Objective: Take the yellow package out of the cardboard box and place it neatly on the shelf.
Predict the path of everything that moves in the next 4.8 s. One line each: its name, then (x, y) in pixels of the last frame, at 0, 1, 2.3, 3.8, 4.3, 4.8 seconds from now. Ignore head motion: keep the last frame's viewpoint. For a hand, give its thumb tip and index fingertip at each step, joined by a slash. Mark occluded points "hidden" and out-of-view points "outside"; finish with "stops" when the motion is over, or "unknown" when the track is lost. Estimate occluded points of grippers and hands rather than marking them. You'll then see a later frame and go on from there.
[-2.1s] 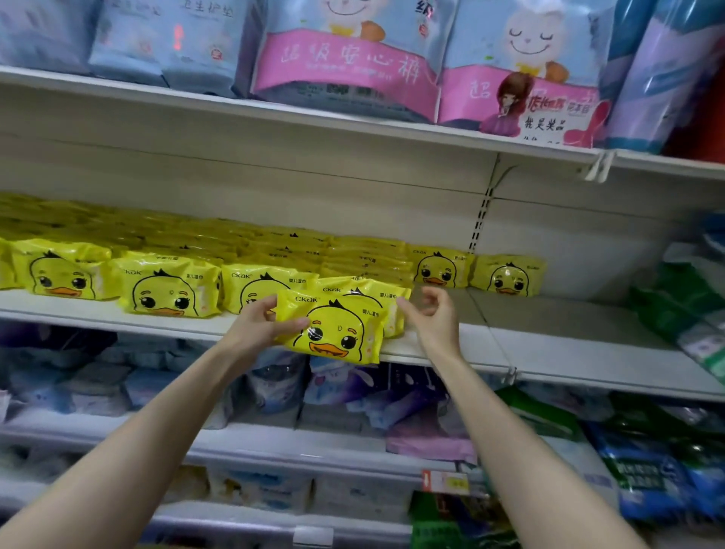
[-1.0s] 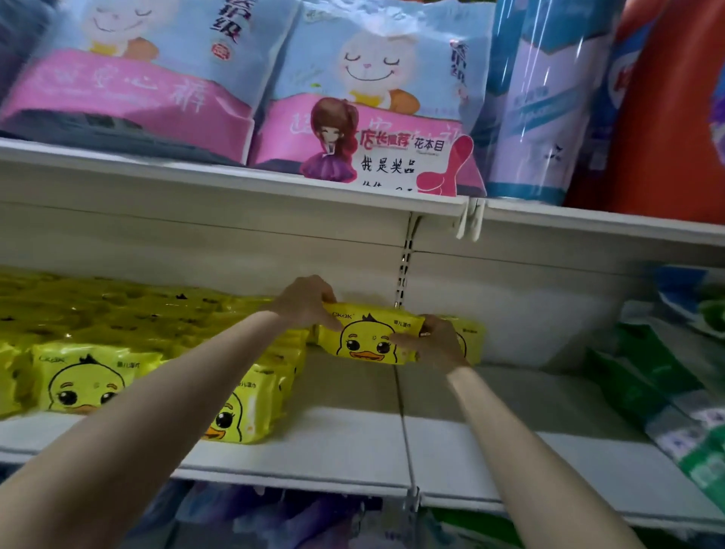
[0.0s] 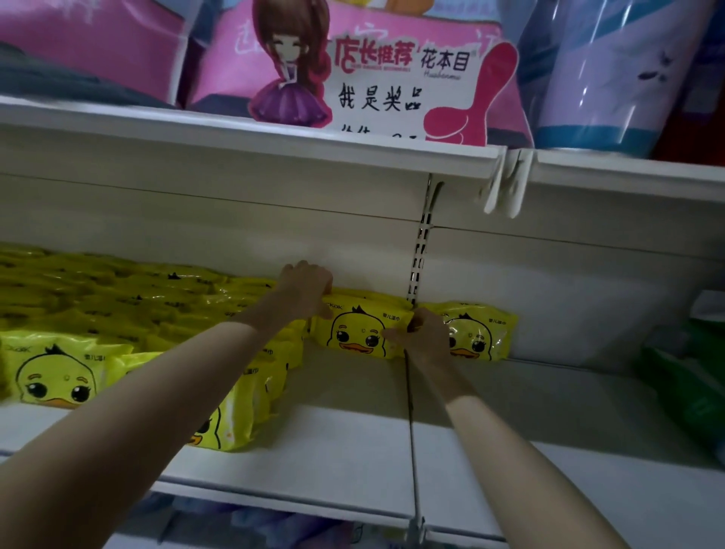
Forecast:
left hand: (336, 309)/(326, 285) (78, 386)/(100, 337) outside outside outside outside
right hand: (380, 333)/(400, 331) (169, 365)/(210, 340) outside outside outside outside

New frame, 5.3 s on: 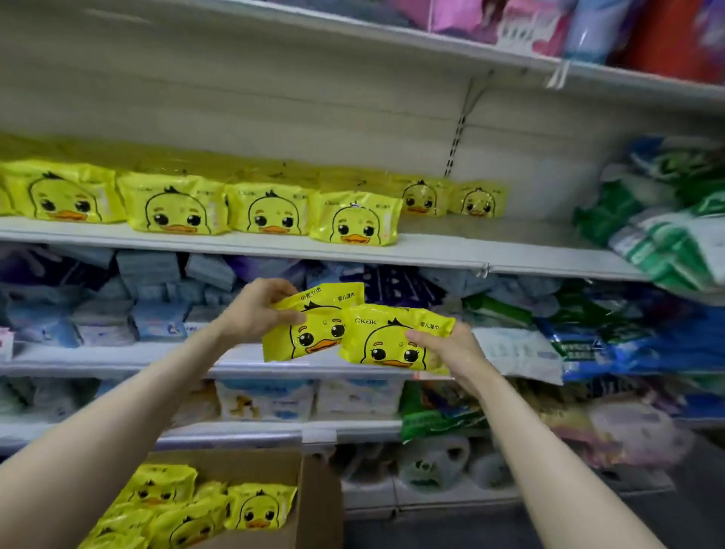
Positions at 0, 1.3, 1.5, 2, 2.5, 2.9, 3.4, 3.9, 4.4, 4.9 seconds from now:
yellow duck wipes pack: (397, 337) (491, 205) (477, 207) (464, 208) (439, 201) (434, 204) stops
yellow duck wipes pack: (314, 323) (431, 191) (426, 193) (416, 203) (435, 182) (435, 182) hidden hidden hidden hidden
left hand: (302, 320)/(296, 308) (438, 182)/(436, 169) (430, 186)/(430, 174) (413, 199)/(414, 183) (425, 200)/(413, 192) (420, 201)/(407, 192) (416, 199)/(410, 184) (432, 180)/(423, 161) (411, 229)/(395, 204) (263, 329)/(245, 307)
right hand: (405, 336)/(409, 327) (495, 201)/(497, 200) (484, 203)/(489, 202) (474, 196)/(478, 205) (444, 198)/(454, 205) (441, 214)/(446, 200) (438, 210)/(452, 203) (456, 192)/(469, 175) (434, 220)/(437, 205) (298, 309)/(302, 296)

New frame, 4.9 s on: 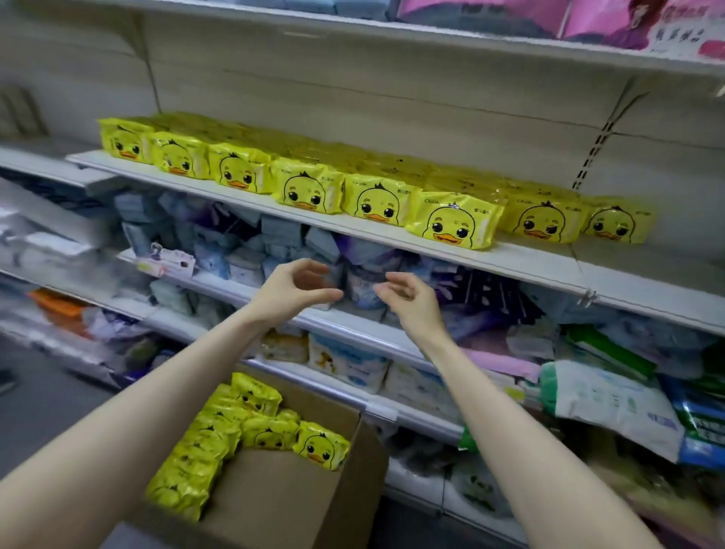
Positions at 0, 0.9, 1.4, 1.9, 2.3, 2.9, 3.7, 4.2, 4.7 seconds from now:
yellow duck wipes pack: (256, 393) (256, 393) (256, 395) (258, 413) (277, 452) (291, 456) (388, 353) (605, 339) (671, 298)
yellow duck wipes pack: (270, 434) (270, 434) (270, 434) (270, 434) (270, 434) (267, 428) (343, 308) (538, 275) (604, 239)
left hand: (341, 293)/(334, 274) (229, 381)/(226, 367) (250, 390)/(239, 376) (251, 402)/(247, 396) (259, 420)/(252, 415) (257, 421)/(251, 417) (331, 292)/(315, 289) (530, 253)/(510, 250) (600, 216)/(585, 211)
right hand: (374, 286)/(382, 277) (263, 387)/(273, 386) (265, 406)/(277, 405) (265, 414)/(282, 411) (279, 445)/(287, 445) (291, 451)/(299, 448) (393, 361)/(403, 353) (637, 353)/(643, 348) (698, 305)/(704, 302)

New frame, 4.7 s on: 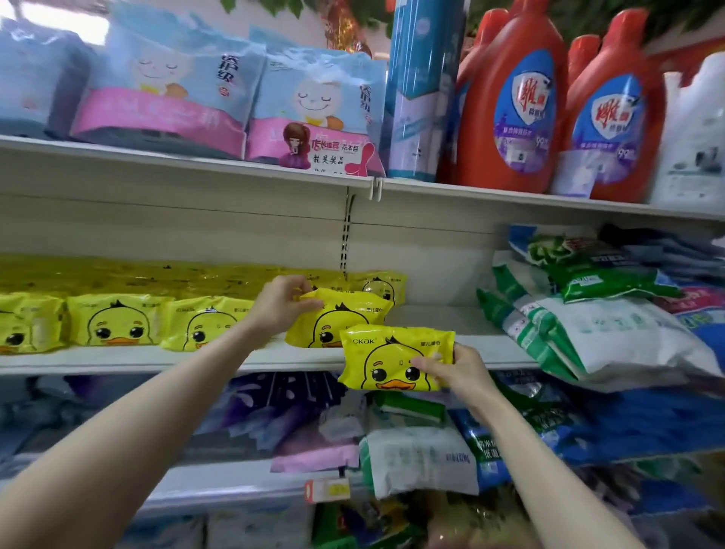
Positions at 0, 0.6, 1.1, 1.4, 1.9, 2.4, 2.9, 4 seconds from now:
yellow duck wipes pack: (397, 359) (349, 313) (339, 316) (328, 316) (311, 319) stops
yellow duck wipes pack: (338, 318) (303, 299) (305, 302) (304, 297) hidden hidden hidden hidden
left hand: (324, 300)/(313, 297) (302, 286)/(294, 280) (302, 293)/(288, 287) (293, 280)/(288, 276) (297, 312)/(291, 293) (299, 311)/(291, 291) (285, 301)/(278, 273) outside
right hand: (410, 361)/(416, 356) (358, 311)/(370, 311) (350, 314)/(363, 315) (337, 313)/(349, 313) (317, 319)/(338, 313) (321, 327)/(344, 293) (316, 309)/(349, 275) outside/(21, 481)

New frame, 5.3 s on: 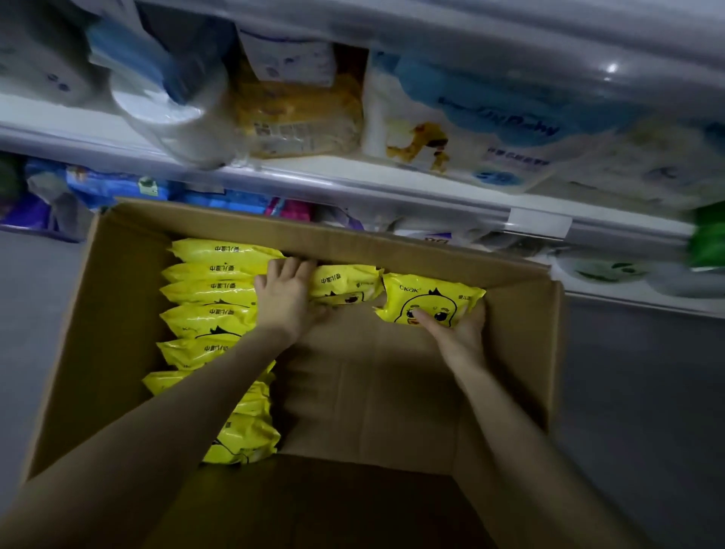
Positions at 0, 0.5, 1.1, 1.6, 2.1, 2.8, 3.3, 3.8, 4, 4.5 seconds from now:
yellow duck wipes pack: (429, 301) (418, 310) outside hidden hidden hidden hidden hidden hidden hidden
left hand: (328, 303)/(311, 254) (333, 304)/(318, 276) (477, 374)/(442, 288) unknown
right hand: (410, 312)/(470, 294) (418, 313)/(436, 309) outside unknown

